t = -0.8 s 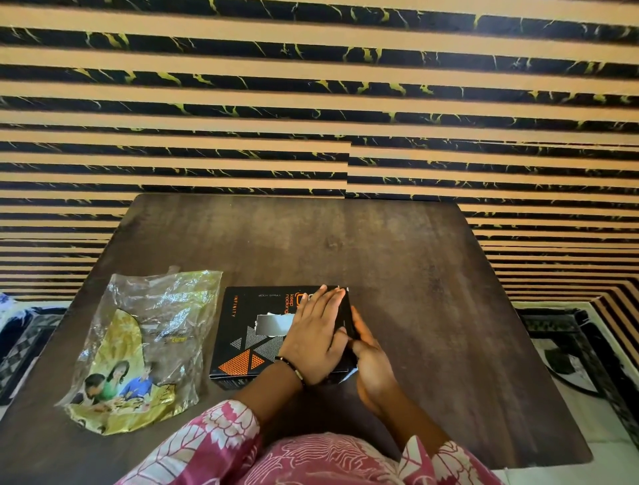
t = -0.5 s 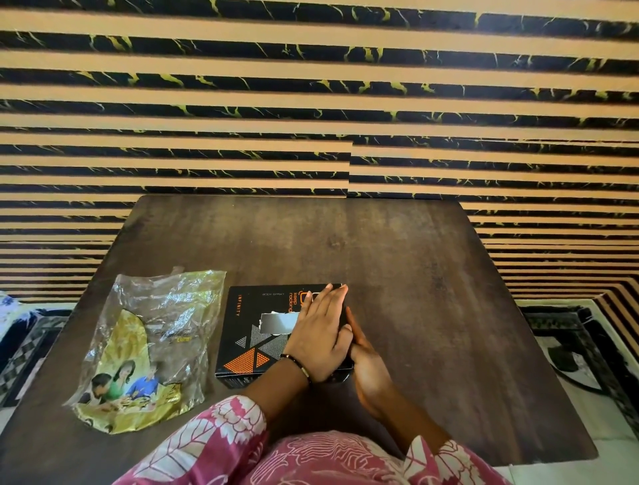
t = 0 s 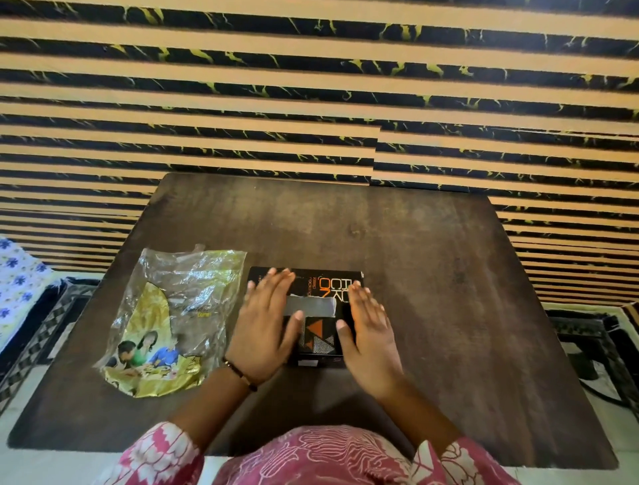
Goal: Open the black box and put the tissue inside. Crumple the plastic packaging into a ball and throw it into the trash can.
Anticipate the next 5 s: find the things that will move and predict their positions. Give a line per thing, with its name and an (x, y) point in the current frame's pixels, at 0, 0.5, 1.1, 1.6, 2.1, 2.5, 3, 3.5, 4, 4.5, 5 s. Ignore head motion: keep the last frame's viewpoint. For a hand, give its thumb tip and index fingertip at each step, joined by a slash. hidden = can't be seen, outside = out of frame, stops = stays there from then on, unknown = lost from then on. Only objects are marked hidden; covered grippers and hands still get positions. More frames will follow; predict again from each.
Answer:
black box with orange triangles: (304, 313) (316, 295) (328, 213) (329, 195) (329, 188) stops
clear and yellow plastic packaging: (175, 320) (175, 320) (175, 320) (175, 320) (175, 320) (187, 317) (317, 305) (318, 313) (339, 296) (338, 302) (341, 293)
left hand: (302, 307)/(292, 272) (300, 296)/(292, 269) (316, 198)/(310, 182) (316, 177)/(312, 162) (296, 254)/(276, 236) (236, 342)/(212, 314) (306, 360)/(308, 313) (300, 380)/(291, 320) (309, 342)/(322, 336) (323, 328)/(326, 301) (315, 318)/(326, 297)
right hand: (340, 319)/(352, 282) (333, 297)/(345, 274) (339, 195)/(349, 178) (338, 179)/(348, 164) (320, 266)/(329, 246) (330, 358)/(337, 326) (361, 364)/(377, 323) (331, 379)/(341, 327) (322, 354)/(326, 320) (334, 345)/(329, 317) (337, 327)/(336, 303)

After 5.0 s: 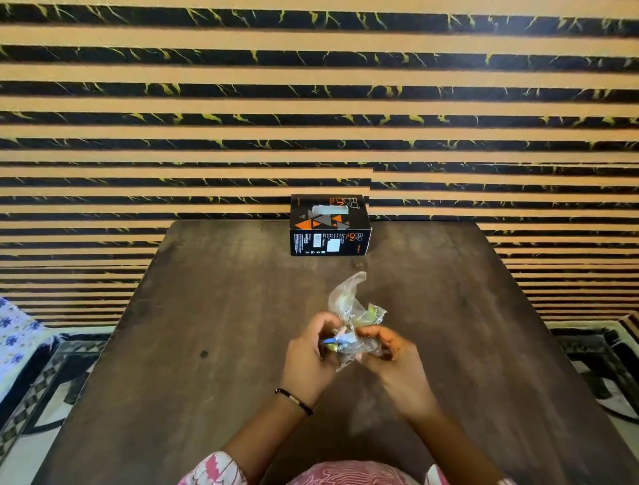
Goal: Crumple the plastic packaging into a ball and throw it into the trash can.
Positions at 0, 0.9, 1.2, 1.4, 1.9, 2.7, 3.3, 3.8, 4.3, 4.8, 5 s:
clear and yellow plastic packaging: (352, 325) (367, 330) (384, 341) (398, 351) (571, 426) outside outside outside outside outside outside
left hand: (335, 350)/(346, 328) (367, 352)/(353, 334) (385, 369)/(373, 322) (390, 380)/(390, 342) (540, 441)/(564, 417) outside outside outside outside outside/(634, 332) (603, 332)/(589, 341)
right hand: (357, 358)/(355, 334) (365, 354)/(368, 323) (383, 358)/(386, 332) (398, 366)/(408, 341) (588, 455)/(574, 409) outside outside outside outside outside outside

